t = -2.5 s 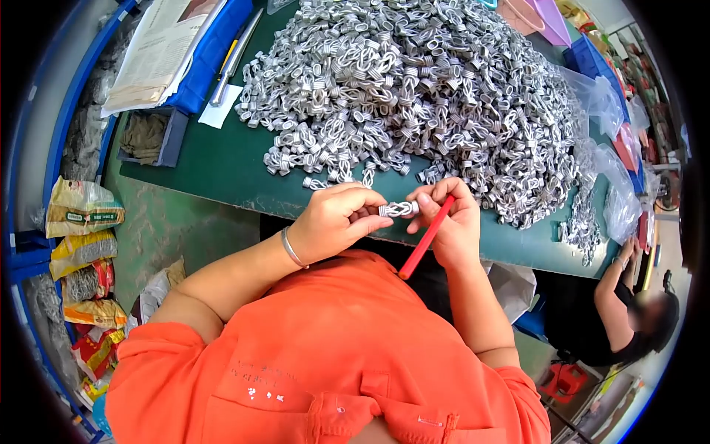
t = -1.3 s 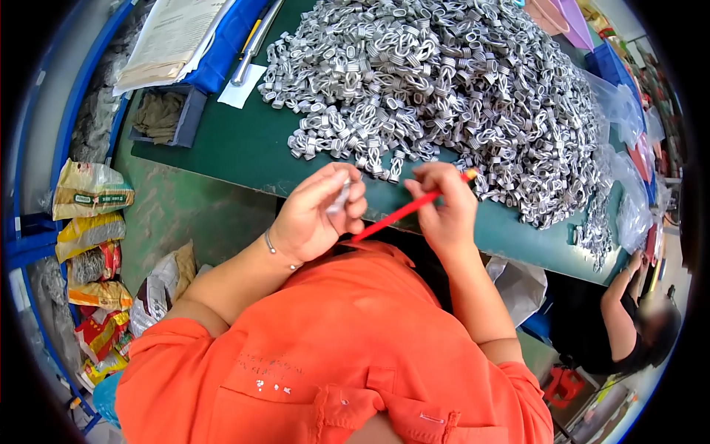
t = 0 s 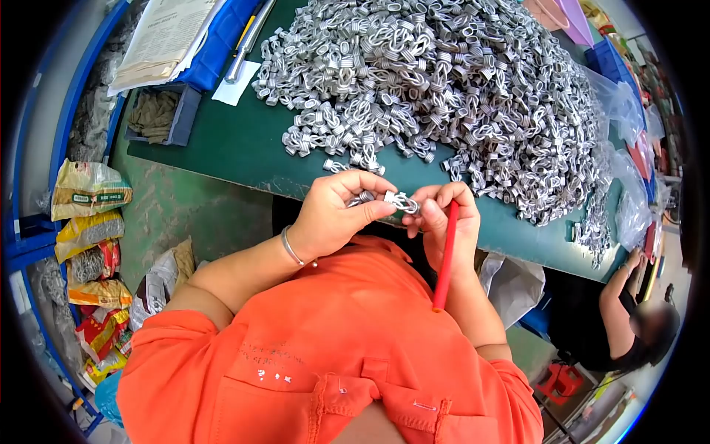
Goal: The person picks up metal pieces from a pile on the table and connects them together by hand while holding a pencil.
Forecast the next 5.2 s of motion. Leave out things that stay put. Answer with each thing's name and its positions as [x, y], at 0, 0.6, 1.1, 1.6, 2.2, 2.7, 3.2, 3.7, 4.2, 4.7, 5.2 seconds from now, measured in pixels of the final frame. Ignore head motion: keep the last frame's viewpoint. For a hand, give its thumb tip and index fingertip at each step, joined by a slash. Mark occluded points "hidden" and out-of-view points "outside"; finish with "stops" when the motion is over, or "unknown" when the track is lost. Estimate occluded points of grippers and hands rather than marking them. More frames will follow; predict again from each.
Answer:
red pencil: [446, 253] [420, 246] [410, 259] [416, 190] [433, 249] [402, 213] [411, 228] [406, 241] [406, 256] [391, 198] [404, 239]
silver knot-shaped metal piece: [361, 199] [358, 201] [358, 227] [343, 190] [352, 198] [312, 194] [334, 188] [348, 199] [350, 205] [311, 189] [343, 200]
silver knot-shaped metal piece: [402, 202] [402, 201] [387, 213] hidden hidden hidden hidden hidden hidden hidden hidden
silver knot-shaped metal piece: hidden hidden hidden [409, 149] [397, 196] [332, 173] hidden hidden hidden hidden hidden
silver knot-shaped metal piece: hidden hidden hidden hidden [366, 164] [366, 164] [382, 173] [386, 198] [381, 201] hidden hidden
silver knot-shaped metal piece: hidden hidden hidden hidden hidden hidden hidden [367, 165] [367, 165] [368, 163] [380, 198]
left hand: [388, 207]/[391, 193] [387, 213]/[389, 194] [381, 200]/[401, 195] [368, 195]/[367, 187] [382, 206]/[386, 185] [315, 163]/[327, 154] [354, 180]/[358, 173] [376, 206]/[382, 191] [368, 193]/[377, 181] [333, 176]/[333, 172] [369, 209]/[370, 192]
right hand: [424, 199]/[441, 202] [417, 207]/[442, 199] [395, 223]/[435, 235] [416, 161]/[435, 168] [416, 198]/[437, 200] [394, 183]/[416, 187] [401, 179]/[419, 181] [400, 204]/[423, 202] [389, 222]/[426, 232] [387, 178]/[404, 177] [397, 201]/[421, 195]

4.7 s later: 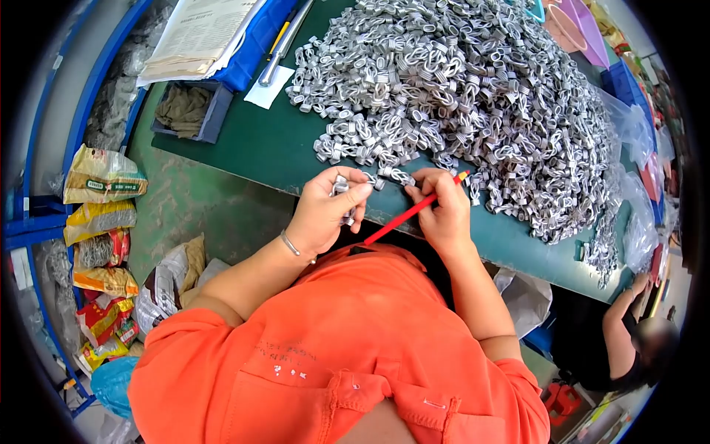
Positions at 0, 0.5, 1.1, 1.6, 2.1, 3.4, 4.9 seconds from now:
red pencil: [415, 210] [427, 249] [422, 247] [388, 210] [410, 249] [402, 203] [414, 253]
silver knot-shaped metal piece: [342, 196] [373, 208] [336, 212] [311, 196] [350, 197] [345, 187] [354, 201]
silver knot-shaped metal piece: [397, 175] [409, 209] [355, 199] hidden hidden hidden hidden
silver knot-shaped metal piece: [372, 180] [372, 180] [372, 180] [369, 178] [382, 200] hidden hidden
left hand: [364, 186]/[363, 181] [396, 219]/[399, 203] [338, 184]/[354, 173] [325, 177]/[323, 177] [375, 205]/[379, 186] [372, 189]/[374, 173] [381, 210]/[387, 192]
right hand: [413, 190]/[429, 191] [422, 213]/[445, 208] [423, 208]/[445, 218] [388, 191]/[397, 193] [402, 208]/[420, 204] [405, 185]/[418, 182] [411, 214]/[430, 214]

